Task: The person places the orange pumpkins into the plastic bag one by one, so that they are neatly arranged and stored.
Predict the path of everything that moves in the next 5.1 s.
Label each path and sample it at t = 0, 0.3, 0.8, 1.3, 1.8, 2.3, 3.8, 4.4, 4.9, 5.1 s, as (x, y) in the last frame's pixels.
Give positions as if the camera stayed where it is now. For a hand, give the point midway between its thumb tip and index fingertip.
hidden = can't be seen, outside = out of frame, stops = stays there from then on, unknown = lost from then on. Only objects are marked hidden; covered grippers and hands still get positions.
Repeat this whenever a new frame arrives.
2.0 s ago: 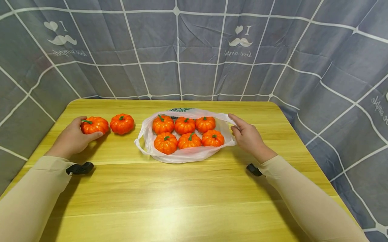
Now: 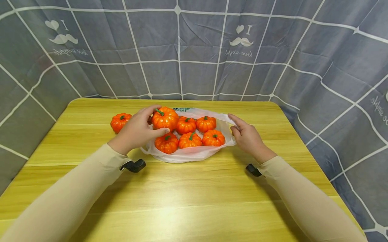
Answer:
small orange pumpkin: (165, 120) (174, 124) (179, 126) (180, 126) (180, 126) (180, 125) (181, 129) stops
left hand: (163, 118) (173, 121) (179, 124) (180, 124) (178, 123) (178, 123) (136, 112) (124, 120) stops

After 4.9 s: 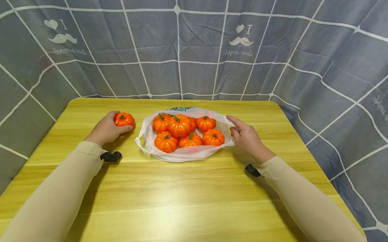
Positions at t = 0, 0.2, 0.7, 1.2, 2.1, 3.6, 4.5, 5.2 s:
small orange pumpkin: (124, 122) (124, 122) (125, 122) (124, 122) (124, 119) (206, 118) (209, 127) (208, 125)
left hand: (123, 119) (123, 119) (123, 119) (123, 119) (124, 115) (206, 115) (209, 124) (208, 125)

